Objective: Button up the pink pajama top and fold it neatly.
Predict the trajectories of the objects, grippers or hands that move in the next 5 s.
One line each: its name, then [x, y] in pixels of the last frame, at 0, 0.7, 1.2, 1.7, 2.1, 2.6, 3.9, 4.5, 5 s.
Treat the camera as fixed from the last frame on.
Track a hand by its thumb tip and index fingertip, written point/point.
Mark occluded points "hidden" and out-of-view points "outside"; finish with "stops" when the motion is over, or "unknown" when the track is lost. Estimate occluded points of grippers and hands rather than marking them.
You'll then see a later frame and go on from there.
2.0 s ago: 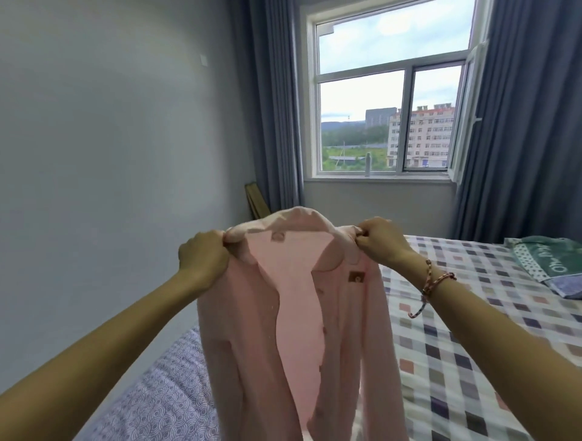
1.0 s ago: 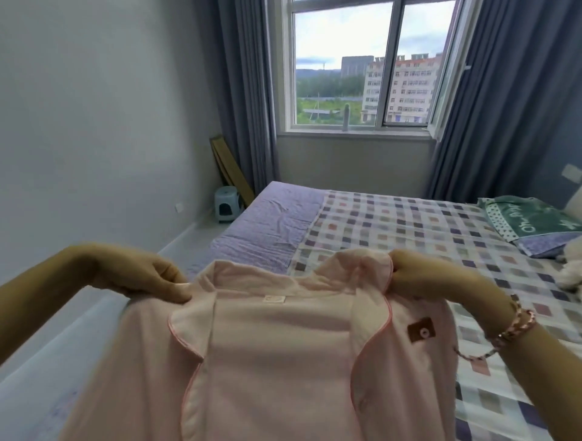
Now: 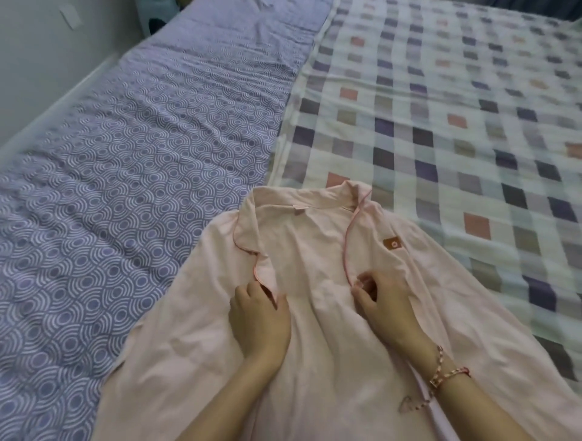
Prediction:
pink pajama top: [318, 364] [309, 380] [314, 391] [325, 397] [322, 397] [322, 395] [321, 394] [311, 381] [311, 363]
left hand: [283, 289]/[260, 291] [295, 299]/[296, 303] [292, 292]/[297, 296] [314, 314]/[314, 322] [307, 315]/[310, 315] [307, 320]/[312, 316] [312, 321]/[316, 324] [194, 256]/[198, 251] [238, 236]/[245, 259]
right hand: [354, 284]/[356, 287] [322, 312]/[330, 318] [325, 315]/[327, 319] [321, 323]/[322, 326] [324, 318]/[325, 319] [321, 317]/[321, 321] [322, 314]/[321, 319] [381, 252]/[377, 255] [371, 220]/[378, 223]

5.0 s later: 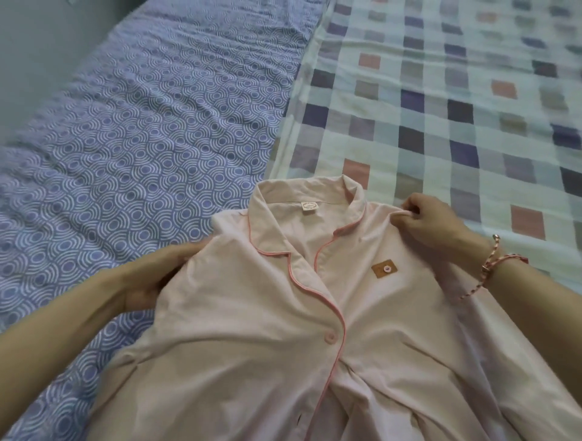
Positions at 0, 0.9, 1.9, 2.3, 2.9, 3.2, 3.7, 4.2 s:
pink pajama top: [318, 382] [291, 349] [287, 345] [297, 351] [296, 359] [296, 355] [283, 350] [289, 358]
left hand: [230, 239]/[242, 262] [221, 182]/[211, 196] [359, 387]/[361, 395] [374, 407]/[361, 377] outside outside outside [272, 377]/[265, 359]
right hand: [391, 213]/[399, 217] [364, 185]/[360, 194] [373, 376]/[373, 370] [410, 353]/[406, 363] outside outside outside [296, 366]/[300, 372]

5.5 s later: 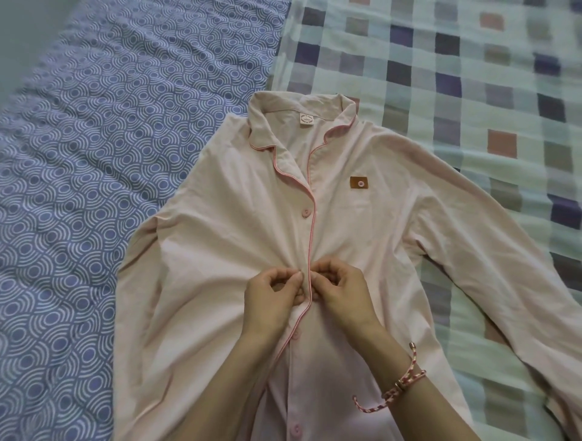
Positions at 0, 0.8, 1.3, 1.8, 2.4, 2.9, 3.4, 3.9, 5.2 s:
pink pajama top: [305, 277] [303, 277] [303, 280] [302, 281] [308, 285] [300, 288] [298, 286] [303, 285] [301, 306]
left hand: [300, 273]/[304, 275] [300, 269]/[299, 280] [271, 347]/[278, 320] [295, 345]/[288, 361] [303, 346]/[310, 349] [292, 349]/[301, 352] [295, 344]/[306, 348] [290, 337]/[297, 345] outside
right hand: [308, 274]/[303, 274] [305, 270]/[303, 278] [290, 340]/[298, 341] [298, 339]/[303, 349] [313, 346]/[316, 349] [299, 345]/[302, 348] [303, 344]/[299, 346] [306, 329]/[302, 342] outside

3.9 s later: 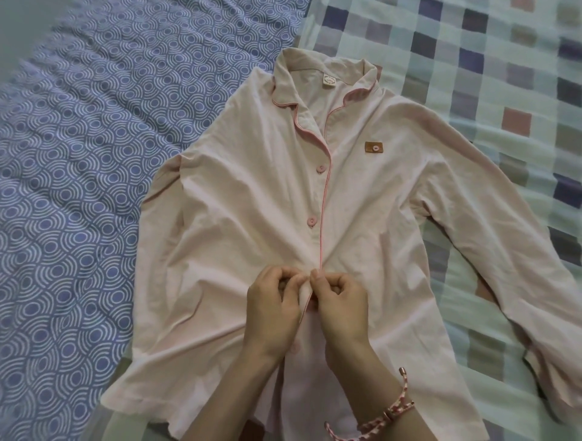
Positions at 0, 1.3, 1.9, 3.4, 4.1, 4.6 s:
pink pajama top: [314, 227] [310, 247] [310, 248] [314, 245] [308, 246] [317, 273]
left hand: [298, 272]/[304, 277] [292, 367]/[299, 390] [293, 364]/[298, 371] [308, 366]/[311, 382] [155, 440]/[123, 393] [175, 385]/[173, 402]
right hand: [312, 269]/[308, 280] [304, 379]/[302, 383] [299, 376]/[299, 381] [311, 359]/[310, 370] [463, 416]/[449, 374] [468, 397]/[467, 399]

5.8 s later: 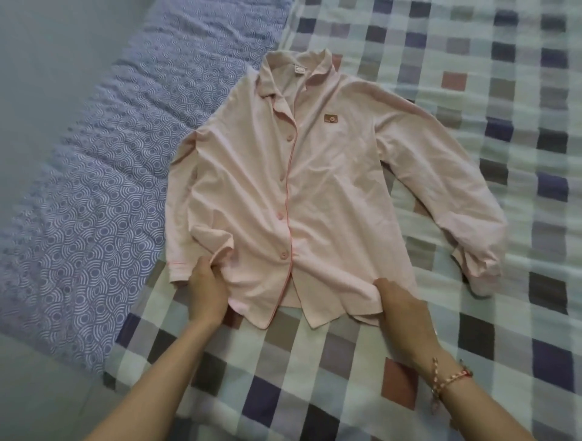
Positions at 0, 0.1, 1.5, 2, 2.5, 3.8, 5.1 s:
pink pajama top: [291, 186] [293, 184] [262, 170] [265, 175] [267, 174] [288, 172] [285, 159]
left hand: [214, 261]/[217, 261] [210, 278]/[211, 272] [22, 131]/[38, 148] [42, 134]/[56, 142] [311, 142]/[315, 100] [236, 60]/[236, 71] [253, 48]/[241, 70]
right hand: [381, 308]/[376, 300] [381, 309]/[375, 293] [157, 160]/[178, 149] [171, 165]/[185, 163] [351, 110]/[298, 115] [326, 42]/[328, 53] [318, 38]/[326, 63]

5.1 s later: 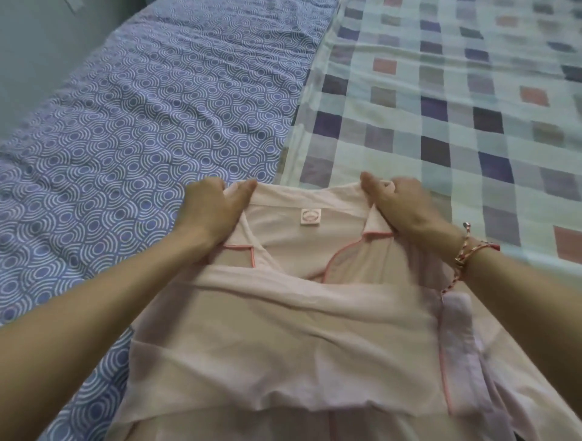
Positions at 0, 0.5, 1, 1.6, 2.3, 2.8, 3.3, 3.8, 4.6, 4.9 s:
pink pajama top: [314, 409] [318, 417] [320, 433] outside outside outside [294, 440] outside outside outside
left hand: [250, 172]/[226, 206] [198, 227]/[169, 247] [152, 270]/[151, 307] [146, 333]/[129, 339] [113, 394]/[143, 341] [368, 382]/[357, 337] [449, 401]/[428, 335] outside [258, 434]/[232, 364] [237, 429]/[243, 371]
right hand: [365, 168]/[373, 203] [388, 207]/[410, 227] [360, 282]/[379, 285] [326, 307]/[335, 261] [384, 369]/[362, 322] [506, 351]/[495, 325] outside outside [424, 429]/[436, 409] [495, 416]/[501, 416]

